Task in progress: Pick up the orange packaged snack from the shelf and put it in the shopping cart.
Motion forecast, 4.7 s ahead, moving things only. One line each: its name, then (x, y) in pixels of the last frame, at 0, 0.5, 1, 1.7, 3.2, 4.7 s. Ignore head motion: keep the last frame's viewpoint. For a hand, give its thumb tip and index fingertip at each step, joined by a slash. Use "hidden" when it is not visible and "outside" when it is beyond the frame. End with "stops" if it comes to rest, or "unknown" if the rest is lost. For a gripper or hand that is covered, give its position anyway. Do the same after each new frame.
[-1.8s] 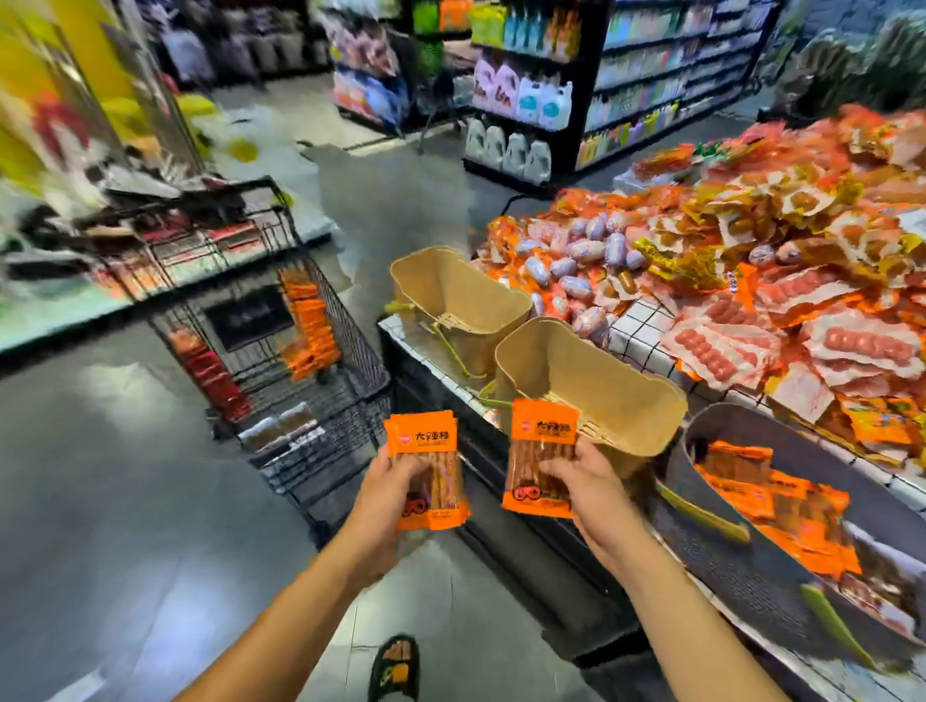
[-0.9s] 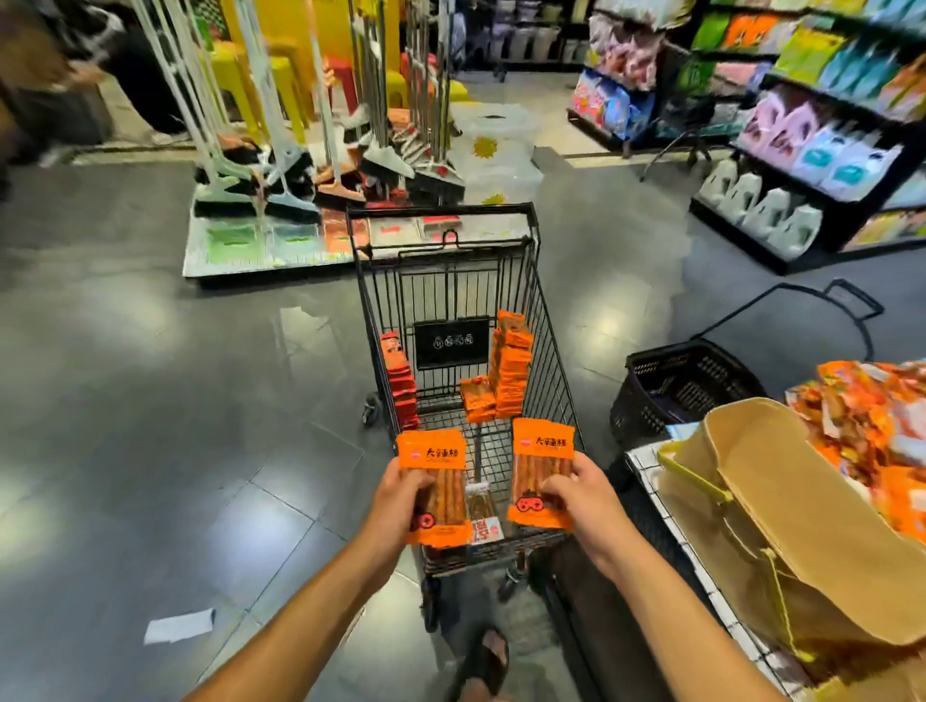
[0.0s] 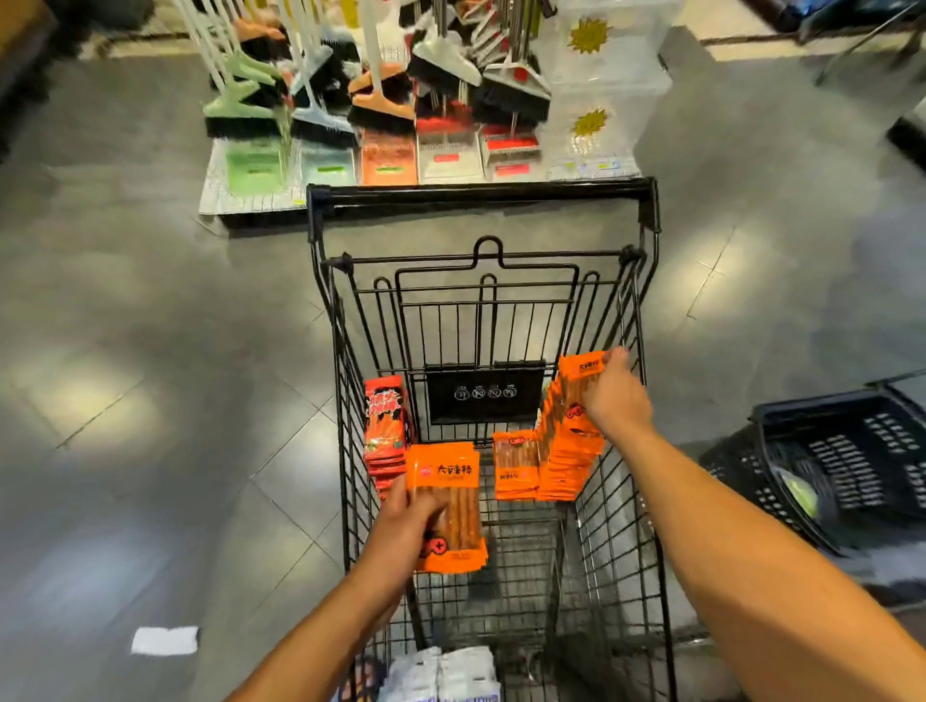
bunch of orange snack packets: (447, 507) (457, 466) (502, 441) (526, 446) (442, 597) hidden
left hand: (442, 493)/(447, 486) (449, 471)/(454, 465) (500, 442)/(491, 441) (520, 449)/(502, 447) outside unknown
right hand: (594, 378)/(607, 368) (567, 386)/(596, 377) (603, 373)/(627, 321) (602, 379)/(631, 333) outside unknown

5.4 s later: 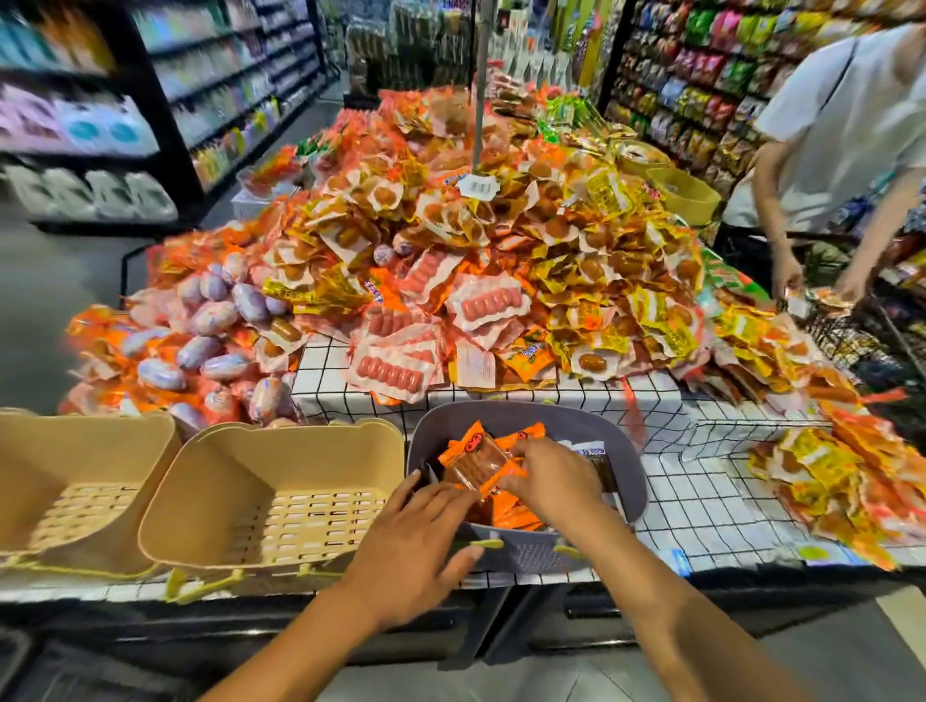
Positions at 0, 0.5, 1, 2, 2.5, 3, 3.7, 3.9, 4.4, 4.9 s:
bunch of orange snack packets: (479, 460) (443, 442) (410, 453) (421, 453) (418, 451) (417, 452) (348, 626) outside outside outside
orange snack packet: hidden hidden hidden hidden hidden (537, 460) (474, 568) outside outside outside
left hand: (477, 542)/(475, 490) (433, 432)/(432, 420) (393, 442)/(408, 422) (410, 433)/(425, 423) (419, 426)/(434, 423) (421, 434)/(428, 423) (350, 614)/(345, 579) outside outside outside
right hand: (499, 474)/(515, 463) (474, 450)/(472, 446) (526, 473)/(552, 457) (552, 449)/(567, 435) (459, 426)/(456, 429) (551, 451)/(558, 440) (470, 589)/(466, 542) outside/(434, 677) outside outside

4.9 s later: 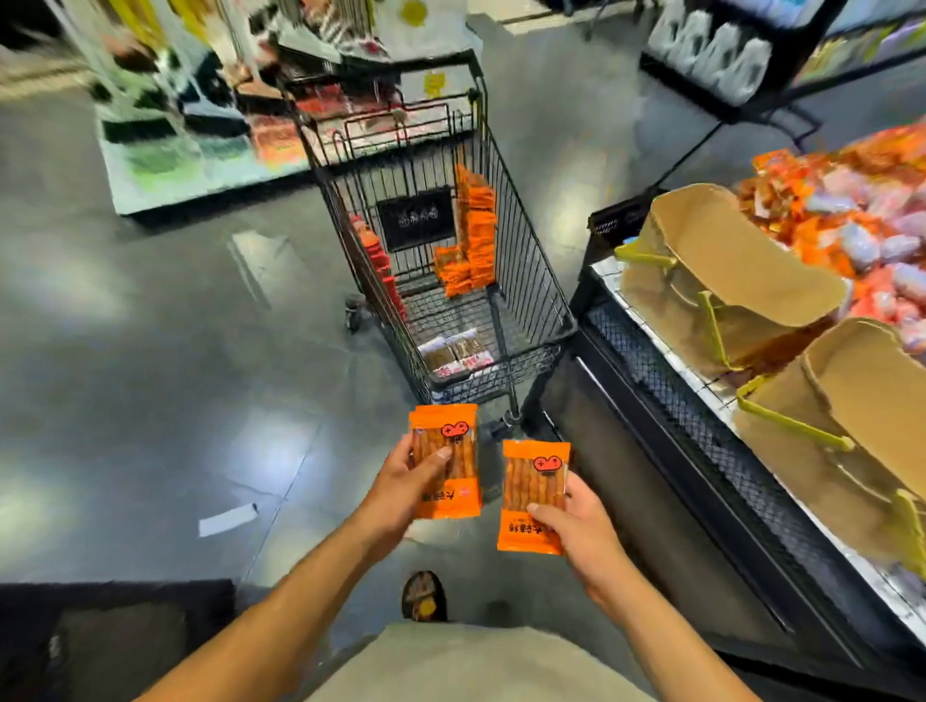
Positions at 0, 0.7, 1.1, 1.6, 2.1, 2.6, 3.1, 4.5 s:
bunch of orange snack packets: (446, 460) (403, 297) (403, 240) (403, 182) (411, 199) (435, 215) (447, 220) (443, 197)
orange snack packet: (534, 496) (472, 300) (464, 240) (448, 233) (447, 239) (454, 229) hidden hidden
left hand: (446, 448)/(447, 433) (405, 314)/(401, 308) (403, 266)/(399, 265) (407, 207)/(405, 209) (415, 215)/(412, 231) (437, 238)/(437, 243) (445, 244)/(440, 242) (441, 295)/(466, 292)
right hand: (525, 511)/(528, 478) (473, 321)/(470, 303) (468, 268)/(462, 249) (457, 249)/(456, 253) (456, 255)/(457, 256) (457, 246)/(452, 255) (457, 259)/(458, 264) (463, 340)/(484, 336)

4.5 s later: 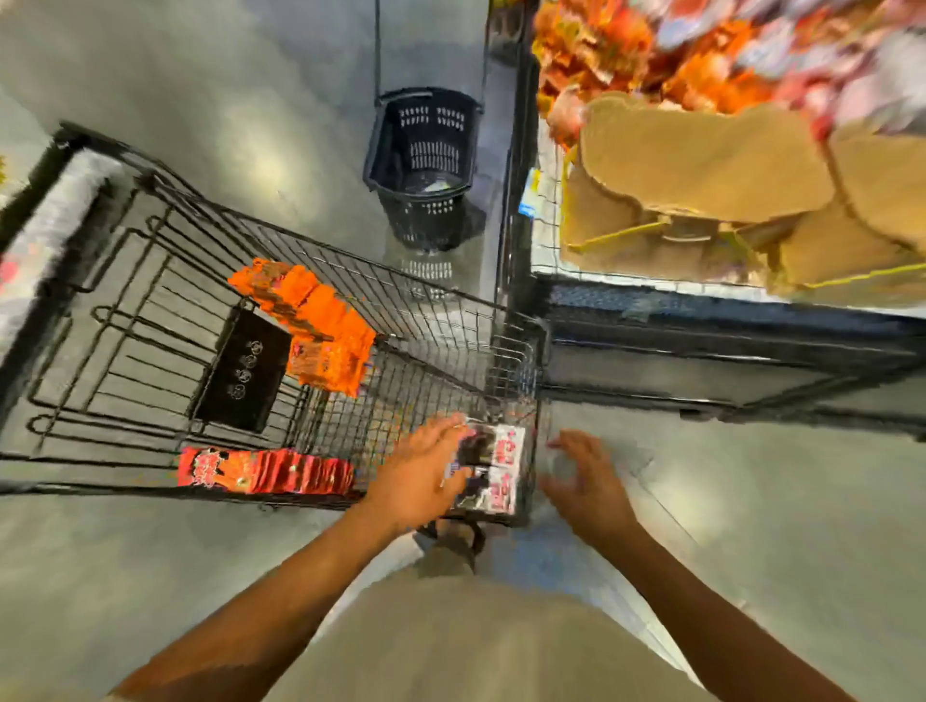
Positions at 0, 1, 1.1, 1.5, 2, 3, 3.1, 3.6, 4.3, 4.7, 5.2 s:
left hand: (467, 469)/(470, 428) (881, 553)/(897, 526) outside outside outside outside outside outside outside outside outside
right hand: (539, 482)/(545, 452) (923, 637)/outside outside outside outside outside outside outside outside outside outside

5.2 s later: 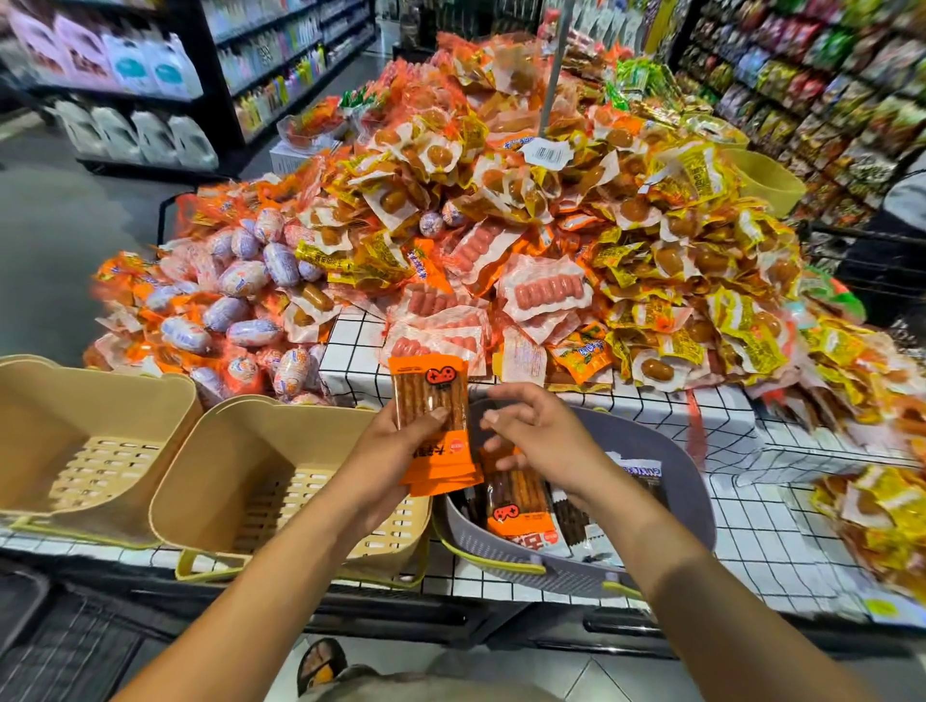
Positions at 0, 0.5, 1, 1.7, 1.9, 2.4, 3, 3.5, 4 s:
bunch of orange snack packets: (435, 424) (411, 442) (240, 528) outside outside outside outside outside outside
orange snack packet: (518, 504) (533, 483) (375, 464) outside outside outside outside outside outside
left hand: (442, 409)/(447, 399) (415, 433)/(420, 419) (236, 528)/(247, 498) outside outside outside outside outside outside
right hand: (488, 414)/(491, 396) (530, 488)/(550, 472) (403, 455)/(391, 424) outside outside outside outside outside outside

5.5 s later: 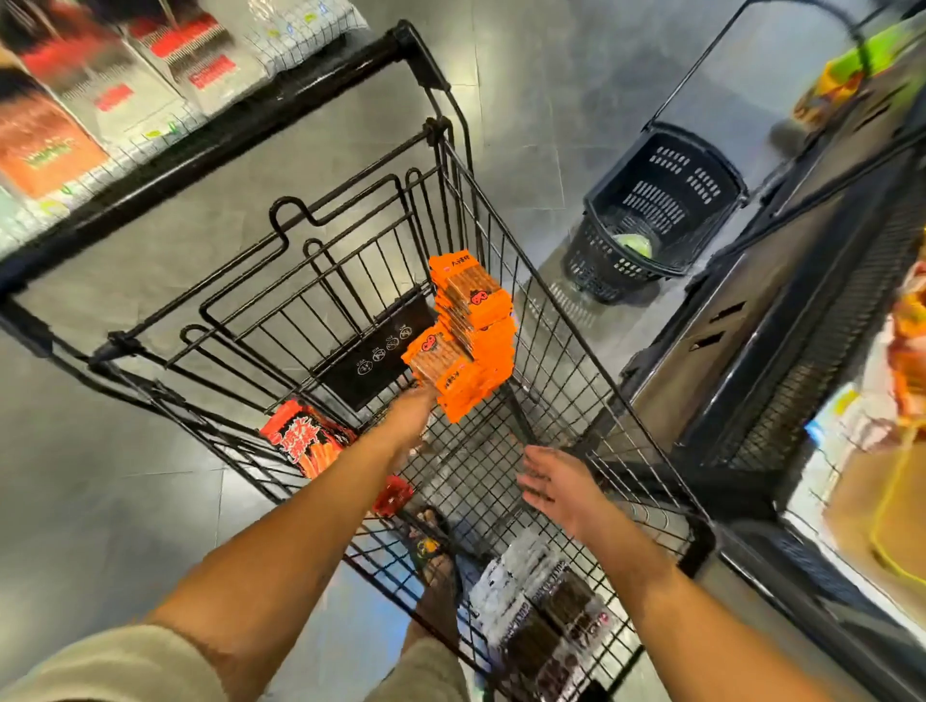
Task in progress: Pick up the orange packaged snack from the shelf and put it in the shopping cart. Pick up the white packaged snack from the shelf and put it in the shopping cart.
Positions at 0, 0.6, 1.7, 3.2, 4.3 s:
left hand: (444, 394)/(449, 395) (588, 689)/(576, 617) outside outside outside
right hand: (529, 456)/(526, 456) outside outside outside outside

